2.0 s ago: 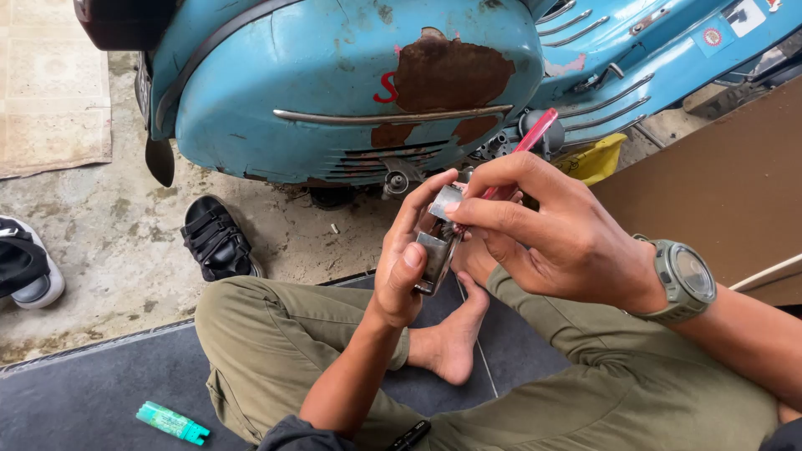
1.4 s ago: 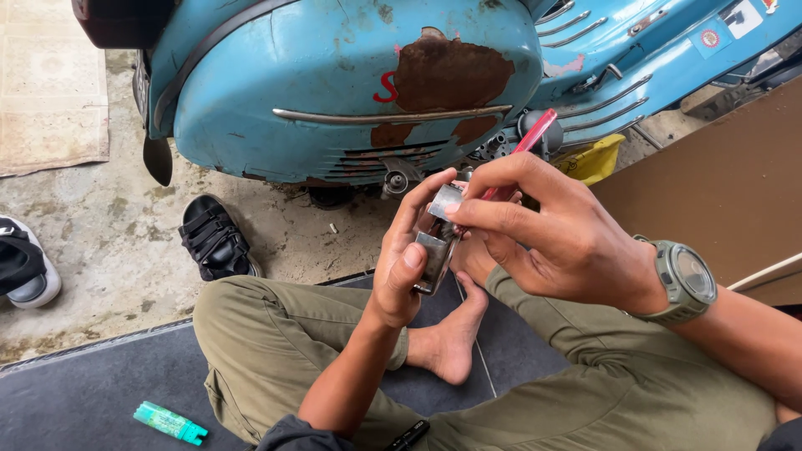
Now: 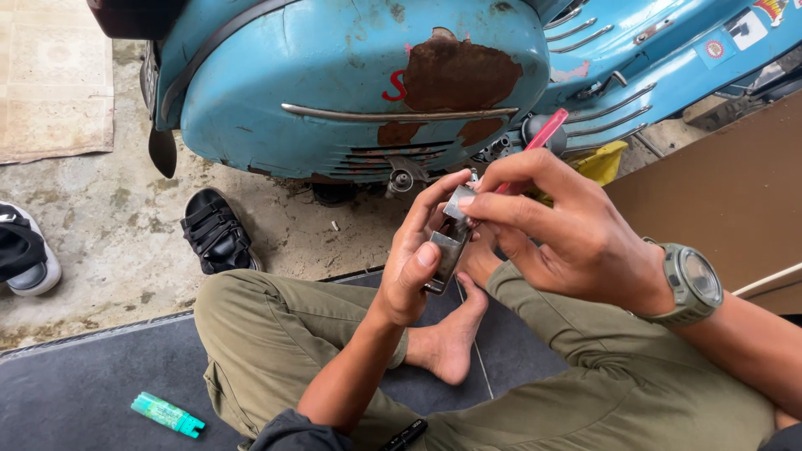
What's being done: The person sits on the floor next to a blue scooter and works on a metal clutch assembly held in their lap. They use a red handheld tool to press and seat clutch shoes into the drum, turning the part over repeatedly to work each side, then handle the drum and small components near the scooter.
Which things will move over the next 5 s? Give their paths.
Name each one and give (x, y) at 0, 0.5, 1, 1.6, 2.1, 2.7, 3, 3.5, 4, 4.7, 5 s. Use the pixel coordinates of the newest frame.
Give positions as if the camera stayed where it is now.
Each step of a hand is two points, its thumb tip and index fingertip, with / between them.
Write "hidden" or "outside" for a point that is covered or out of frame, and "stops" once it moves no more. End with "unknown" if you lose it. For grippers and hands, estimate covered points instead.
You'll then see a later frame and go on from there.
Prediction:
metal clutch drum: (450, 237) (449, 237) (449, 238) (450, 237) (451, 232) (468, 238) (469, 235) (478, 238) (469, 238) stops
red handheld tool: (535, 147) (531, 145) (531, 144) (534, 152) (530, 164) (542, 177) (531, 200) (544, 188) (529, 198) (535, 182) (538, 179)
left hand: (436, 254)/(465, 175) (433, 256)/(463, 174) (434, 256)/(464, 176) (435, 254)/(464, 174) (437, 247)/(464, 169) (456, 253)/(481, 181) (458, 253)/(477, 180) (470, 255)/(488, 190) (462, 252)/(479, 188) (455, 253)/(475, 179) (455, 252)/(475, 181)
right hand: (498, 221)/(469, 206) (494, 217)/(468, 203) (496, 220)/(464, 207) (498, 222)/(470, 210) (502, 222)/(479, 208) (508, 227)/(488, 211) (512, 224)/(499, 208) (511, 224)/(498, 208) (512, 222)/(495, 206) (507, 222)/(495, 208) (503, 225)/(483, 212)

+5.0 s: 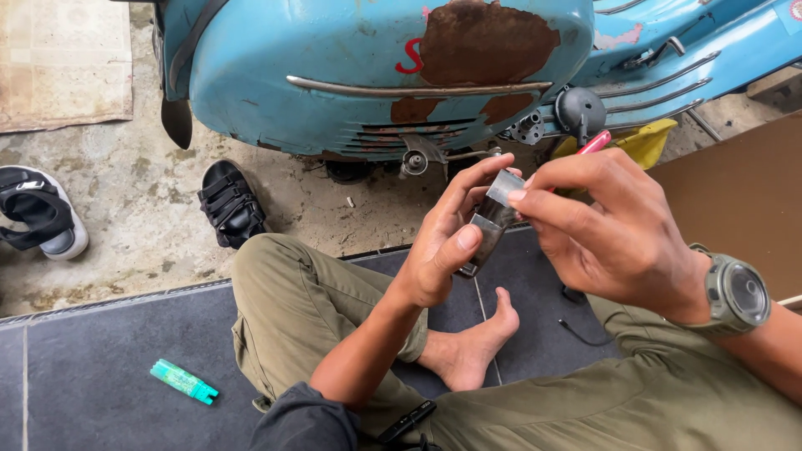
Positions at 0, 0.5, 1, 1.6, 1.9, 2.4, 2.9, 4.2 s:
red handheld tool: (578, 159) (579, 153) (583, 156) (586, 163) (588, 164) (591, 163) (588, 164) (569, 183)
right hand: (534, 210)/(512, 195) (541, 206)/(518, 187) (541, 203)/(520, 187) (547, 203)/(524, 182) (547, 203)/(523, 185) (547, 207)/(522, 194) (538, 217)/(520, 207) (546, 203)/(522, 186)

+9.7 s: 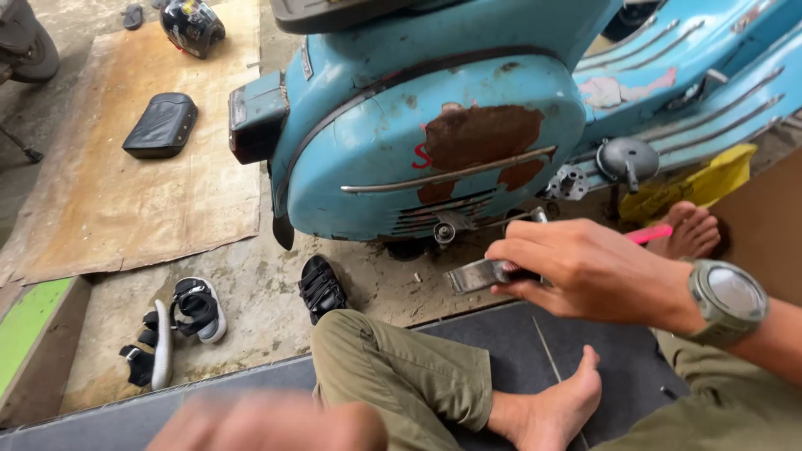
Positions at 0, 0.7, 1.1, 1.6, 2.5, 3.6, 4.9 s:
red handheld tool: (620, 242) (604, 244) (593, 235) (574, 231) (539, 224) (530, 217) (527, 224)
left hand: (326, 444)/(307, 430) (480, 270)/(516, 233) (460, 256)/(501, 229) (449, 262)/(491, 226) (443, 270)/(487, 222) (462, 283)/(476, 217) (466, 295)/(480, 218)
right hand: (509, 292)/(495, 261) (505, 293)/(486, 259) (519, 240)/(479, 215) (497, 249)/(467, 226) (496, 255)/(470, 235) (495, 253)/(471, 233) (500, 249)/(472, 225)

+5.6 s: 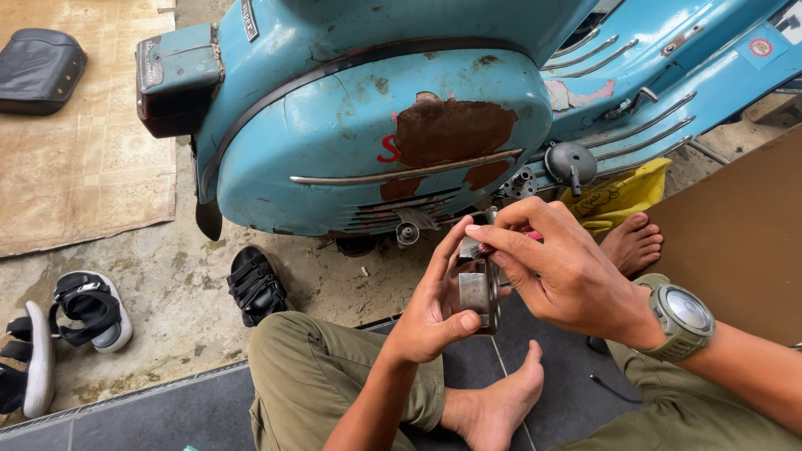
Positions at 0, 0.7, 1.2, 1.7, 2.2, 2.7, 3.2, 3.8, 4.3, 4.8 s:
metal clutch drum: (476, 286) (467, 284) stops
red handheld tool: (533, 236) (535, 236) (531, 239) (530, 240) (532, 234) (530, 232) (531, 229) (534, 220) (534, 219) (536, 214)
left hand: (479, 319)/(471, 219) (455, 293)/(477, 225) (452, 289)/(476, 222) (453, 289)/(476, 223) (455, 291)/(475, 223) (453, 290)/(475, 224) (451, 288)/(474, 222) (447, 282)/(472, 221) (439, 282)/(474, 221) (447, 282)/(474, 221)
right hand: (500, 256)/(474, 230) (503, 258)/(473, 230) (496, 262)/(466, 236) (492, 268)/(466, 243) (494, 266)/(468, 238) (493, 268)/(465, 243) (493, 268)/(464, 244) (496, 273)/(460, 252) (494, 278)/(455, 259) (497, 269)/(459, 246)

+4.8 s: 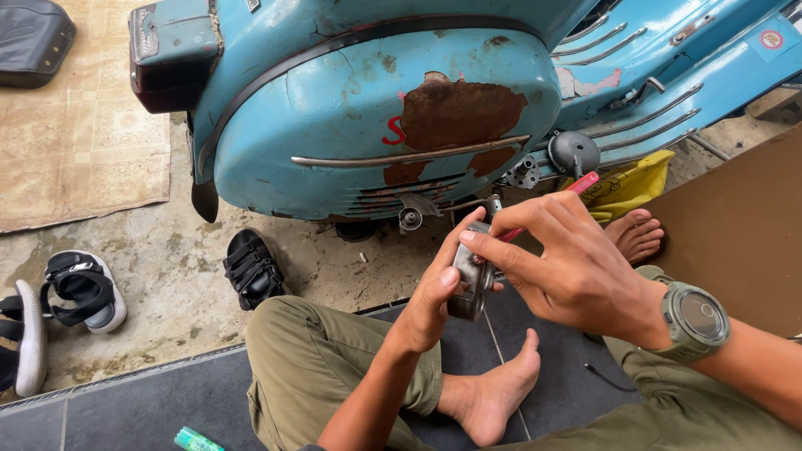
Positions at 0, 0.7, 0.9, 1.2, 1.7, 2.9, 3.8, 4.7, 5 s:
red handheld tool: (549, 207) (551, 206) (553, 204) (554, 201) (559, 201) (553, 205) (555, 204) (550, 206) (533, 226)
left hand: (455, 273)/(482, 212) (459, 269)/(480, 211) (459, 271)/(479, 211) (461, 267)/(466, 201) (475, 294)/(476, 207) (478, 305)/(475, 209) (477, 297)/(473, 207) (473, 292)/(471, 206) (472, 293)/(471, 205)
right hand: (505, 261)/(469, 237) (504, 264)/(470, 244) (504, 262)/(472, 238) (505, 257)/(472, 236) (514, 249)/(481, 222) (512, 253)/(478, 228) stops

